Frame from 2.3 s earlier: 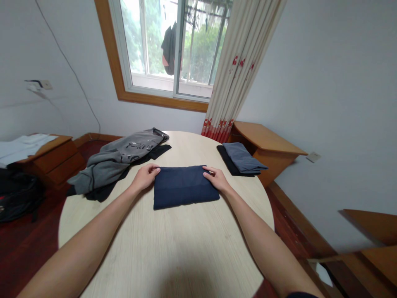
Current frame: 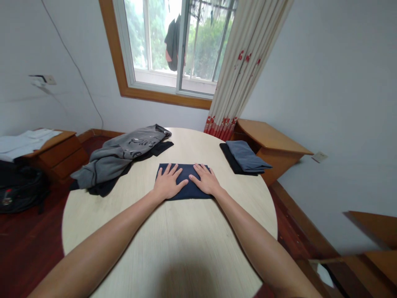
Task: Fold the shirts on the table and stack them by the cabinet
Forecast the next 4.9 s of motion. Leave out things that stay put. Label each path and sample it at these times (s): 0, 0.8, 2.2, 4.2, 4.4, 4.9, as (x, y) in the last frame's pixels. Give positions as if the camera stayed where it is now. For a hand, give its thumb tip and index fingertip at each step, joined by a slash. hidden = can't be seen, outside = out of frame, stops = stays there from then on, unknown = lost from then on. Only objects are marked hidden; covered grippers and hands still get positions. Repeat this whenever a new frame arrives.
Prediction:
navy blue folded shirt: (185, 181) (188, 180) (195, 200) (248, 153) (249, 157) (249, 157)
left hand: (187, 181)/(182, 169) (181, 201)/(184, 179) (174, 177)/(169, 172) (179, 185)/(181, 182) (179, 182)/(180, 181) (139, 154)/(141, 154)
right hand: (188, 176)/(192, 166) (201, 172)/(200, 167) (198, 177)/(198, 169) (228, 157)/(234, 152) (200, 178)/(202, 168) (196, 179)/(195, 172)

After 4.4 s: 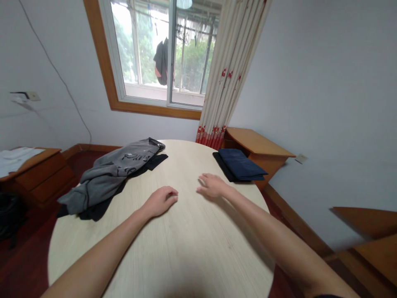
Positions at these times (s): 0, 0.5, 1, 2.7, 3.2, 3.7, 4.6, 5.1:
gray printed T-shirt: (113, 171) (113, 171) (116, 167) (198, 205) (196, 205) (200, 207) stops
left hand: (177, 197)/(178, 195) (135, 171)/(137, 171) (120, 167)/(120, 165) unknown
right hand: (197, 189)/(198, 179) (193, 191)/(192, 183) (195, 191)/(192, 184) (207, 184)/(208, 168) (211, 186)/(212, 170) (208, 184)/(209, 170) stops

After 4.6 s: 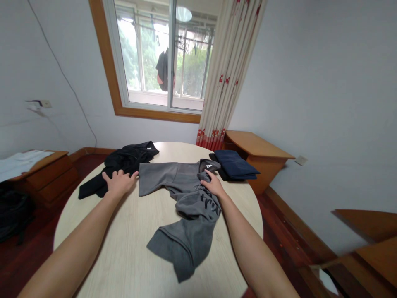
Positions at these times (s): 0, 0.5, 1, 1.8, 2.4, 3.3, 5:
gray printed T-shirt: (192, 203) (193, 203) (177, 200) (173, 206) (175, 206) (176, 206) (177, 183)
left hand: (137, 172)/(130, 177) (152, 181)/(145, 172) (116, 163)/(115, 157) (164, 195)/(162, 180) (152, 204)/(147, 194) (149, 182)/(146, 171) (154, 143)/(150, 139)
right hand: (202, 181)/(204, 170) (201, 181)/(203, 169) (205, 170)/(209, 161) (207, 175)/(203, 170) (211, 169)/(211, 164) (242, 162)/(241, 157) (195, 150)/(195, 147)

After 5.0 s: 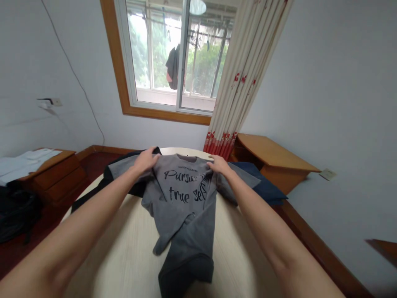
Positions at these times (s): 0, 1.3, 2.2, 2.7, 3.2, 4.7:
gray printed T-shirt: (185, 203) (183, 201) (184, 205) (184, 205) (181, 206) (184, 232)
left hand: (160, 155)/(157, 149) (132, 216)/(136, 215) (138, 220)/(133, 233) (121, 222)/(121, 235) (137, 251)/(136, 244) (176, 205)/(176, 195)
right hand: (207, 164)/(207, 158) (233, 231)/(233, 229) (235, 228)/(233, 227) (235, 233)/(229, 234) (209, 261)/(214, 258) (189, 208)/(190, 196)

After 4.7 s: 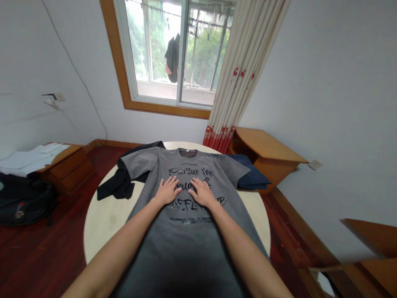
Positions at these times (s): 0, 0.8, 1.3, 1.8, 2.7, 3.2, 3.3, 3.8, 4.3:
gray printed T-shirt: (187, 211) (189, 207) (191, 204) (190, 201) (187, 213) stops
left hand: (180, 189)/(180, 181) (150, 164)/(149, 163) (130, 160)/(128, 159) (125, 149)/(122, 145) (180, 186)/(179, 178) (169, 205)/(170, 194) (171, 211)/(172, 198) (181, 223)/(179, 204) (178, 212)/(176, 199)
right hand: (191, 191)/(191, 182) (233, 167)/(237, 164) (243, 164)/(243, 167) (256, 152)/(256, 152) (201, 186)/(201, 178) (211, 199)/(211, 191) (207, 204)/(206, 195) (196, 205)/(196, 194) (203, 199)/(205, 190)

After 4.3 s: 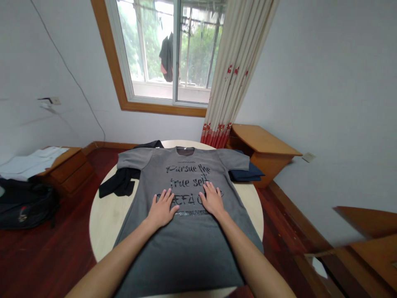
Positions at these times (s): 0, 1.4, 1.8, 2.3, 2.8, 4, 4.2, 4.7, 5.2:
left hand: (178, 205)/(175, 194) (185, 193)/(184, 184) (170, 182)/(168, 176) unknown
right hand: (201, 192)/(202, 184) (187, 189)/(187, 181) (198, 183)/(199, 177) (203, 183)/(202, 180) (203, 184)/(202, 181) (203, 184)/(202, 182) (203, 184)/(202, 182) (218, 168)/(217, 166) (241, 159)/(242, 162)

